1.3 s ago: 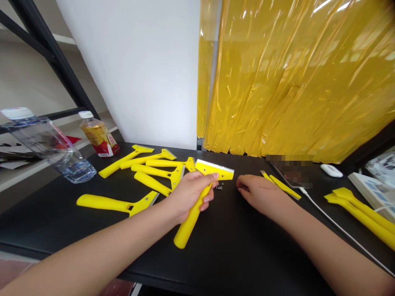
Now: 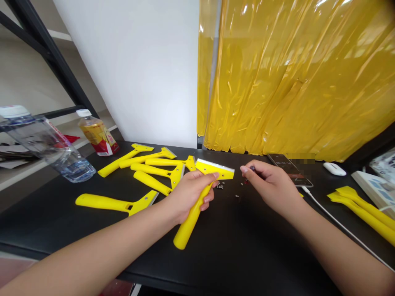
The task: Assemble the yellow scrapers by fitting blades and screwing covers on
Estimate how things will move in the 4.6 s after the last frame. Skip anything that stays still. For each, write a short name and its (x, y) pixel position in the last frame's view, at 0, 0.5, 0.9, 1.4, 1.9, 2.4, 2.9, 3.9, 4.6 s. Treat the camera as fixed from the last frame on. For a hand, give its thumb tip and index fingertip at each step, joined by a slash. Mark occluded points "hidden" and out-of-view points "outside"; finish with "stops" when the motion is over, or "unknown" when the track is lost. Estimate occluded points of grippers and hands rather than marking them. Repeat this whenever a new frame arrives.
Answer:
small screwdriver: (249, 171) (251, 168) (249, 170) (249, 170) (250, 170) (250, 170) (259, 174) (248, 176) (247, 178)
small metal screw: (242, 183) (242, 183) (242, 183) (242, 183) (242, 183) (242, 183) (243, 184) (223, 180) (223, 181)
right hand: (242, 169)/(246, 180) (245, 165)/(246, 174) (244, 167)/(245, 177) (242, 167)/(245, 177) (245, 167)/(246, 175) (243, 168)/(244, 176) (256, 167)/(254, 173) (253, 175)/(250, 175) (250, 177)/(248, 178)

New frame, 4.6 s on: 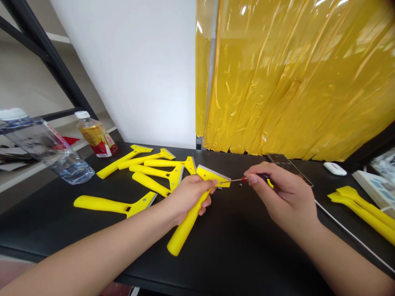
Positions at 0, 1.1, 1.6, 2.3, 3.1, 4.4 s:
left hand: (221, 181)/(212, 190) (219, 182)/(211, 190) (221, 184)/(211, 192) (220, 184)/(211, 192) (219, 183)/(210, 192) (214, 176)/(206, 186)
right hand: (248, 178)/(245, 179) (241, 182)/(248, 184) (248, 178)/(247, 177) (246, 182)/(246, 182) (245, 181)/(253, 182) (242, 186)/(247, 187)

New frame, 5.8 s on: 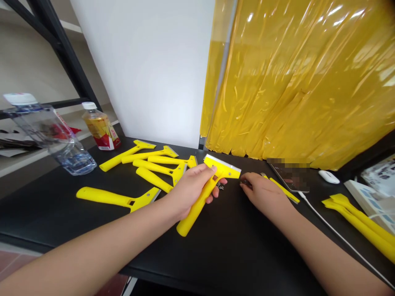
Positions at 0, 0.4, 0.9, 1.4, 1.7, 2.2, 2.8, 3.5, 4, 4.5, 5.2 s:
yellow scraper with blade: (204, 192) (216, 203) (217, 207) (216, 205) (216, 203) (215, 202) (203, 183) stops
small screwdriver: (245, 183) (248, 182) (255, 181) hidden hidden hidden (249, 180) (243, 182) (247, 182) (248, 182) (250, 183)
small metal screw: (230, 173) (247, 196) (250, 209) (247, 204) (246, 201) (246, 201) (227, 166) stops
small metal screw: hidden hidden hidden hidden hidden hidden hidden (226, 186) (236, 185) (239, 185) (237, 183)
left hand: (219, 167)/(220, 175) (236, 186)/(238, 198) (240, 196)/(239, 212) (239, 192)/(238, 198) (238, 190)/(235, 196) (237, 184)/(233, 187) (216, 160)/(208, 167) (217, 162)/(211, 167) stops
right hand: (244, 185)/(243, 185) (240, 185)/(240, 190) (241, 181)/(240, 193) (246, 179)/(231, 185) (245, 179)/(230, 186) (247, 180)/(234, 188) (252, 170)/(248, 179) (239, 178)/(239, 185) (242, 177)/(242, 185) (242, 178)/(242, 185) (242, 181)/(241, 188)

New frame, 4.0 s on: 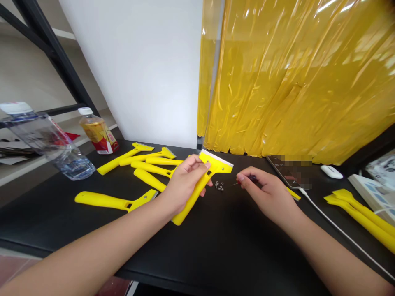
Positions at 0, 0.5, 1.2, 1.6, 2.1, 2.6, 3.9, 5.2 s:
yellow scraper with blade: (199, 185) (199, 185) (198, 186) (200, 194) (202, 199) (201, 202) (199, 201) (196, 201)
small screwdriver: (243, 181) (244, 181) (247, 181) (260, 180) (248, 179) (247, 184) (241, 183) (238, 185)
small metal screw: (223, 169) (223, 169) (223, 169) (226, 176) (229, 184) (228, 187) hidden hidden
small metal screw: (233, 184) (236, 184) (233, 182) (230, 180) (216, 173) (219, 176) (214, 173) (211, 173)
left hand: (213, 163)/(207, 167) (213, 163)/(207, 168) (212, 163)/(206, 167) (217, 171)/(212, 176) (221, 176)/(219, 179) (222, 180)/(216, 184) (218, 177)/(214, 181) (215, 177)/(212, 181)
right hand: (238, 176)/(239, 184) (238, 177)/(239, 184) (238, 180)/(238, 187) (265, 175)/(258, 180) (249, 181)/(245, 181) (247, 188)/(244, 186) (241, 188)/(246, 187) (240, 188)/(246, 191)

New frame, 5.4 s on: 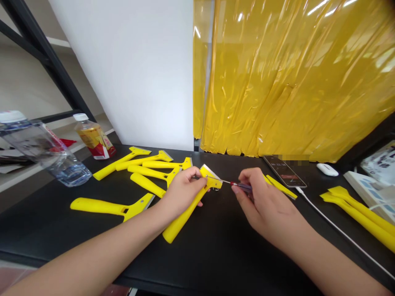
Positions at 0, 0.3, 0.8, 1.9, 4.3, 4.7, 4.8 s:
yellow scraper with blade: (193, 204) (192, 203) (192, 203) (198, 190) (160, 192) stops
small screwdriver: (235, 184) (233, 187) (232, 187) (231, 189) hidden (263, 183) (240, 183)
yellow scraper handle: (357, 218) (357, 218) (357, 218) (357, 218) hidden (256, 197) (235, 194)
left hand: (211, 179)/(208, 183) (211, 178)/(208, 182) (211, 178)/(207, 182) (209, 180)/(208, 183) (122, 205)/(138, 189) (205, 189)/(215, 182) (213, 168)/(225, 169)
right hand: (236, 188)/(241, 189) (234, 190)/(239, 189) (233, 189)/(238, 191) (229, 186)/(231, 200) unknown

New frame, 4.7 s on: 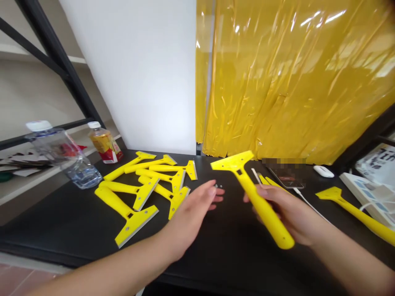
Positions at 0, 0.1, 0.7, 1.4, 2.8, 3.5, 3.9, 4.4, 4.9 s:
small screwdriver: (259, 182) (239, 182) (258, 180) (271, 177) (253, 178) (247, 181) (242, 186) (259, 186) (247, 176)
yellow scraper handle: (254, 196) (235, 193) (213, 215) (212, 219) (212, 222) (209, 223) stops
yellow blade cover plate: (264, 181) (264, 181) (258, 177) (258, 193) hidden hidden hidden (256, 196) (241, 186)
silver scraper blade: hidden hidden hidden (265, 184) (241, 185) (234, 191) (232, 194) stops
left hand: (208, 187)/(217, 181) (215, 169)/(225, 170) (225, 178)/(222, 199) (224, 186)/(226, 211) (233, 189)/(231, 200) (234, 189)/(232, 202) (232, 189)/(229, 206) (230, 189)/(230, 204) (229, 189)/(229, 204)
right hand: (246, 187)/(237, 201) (234, 184)/(228, 200) (259, 184)/(258, 180) (261, 180)/(261, 182) (240, 186)/(245, 192) (233, 194)/(246, 197) (232, 193)/(244, 199) (255, 197)/(261, 197) (237, 180)/(247, 189)

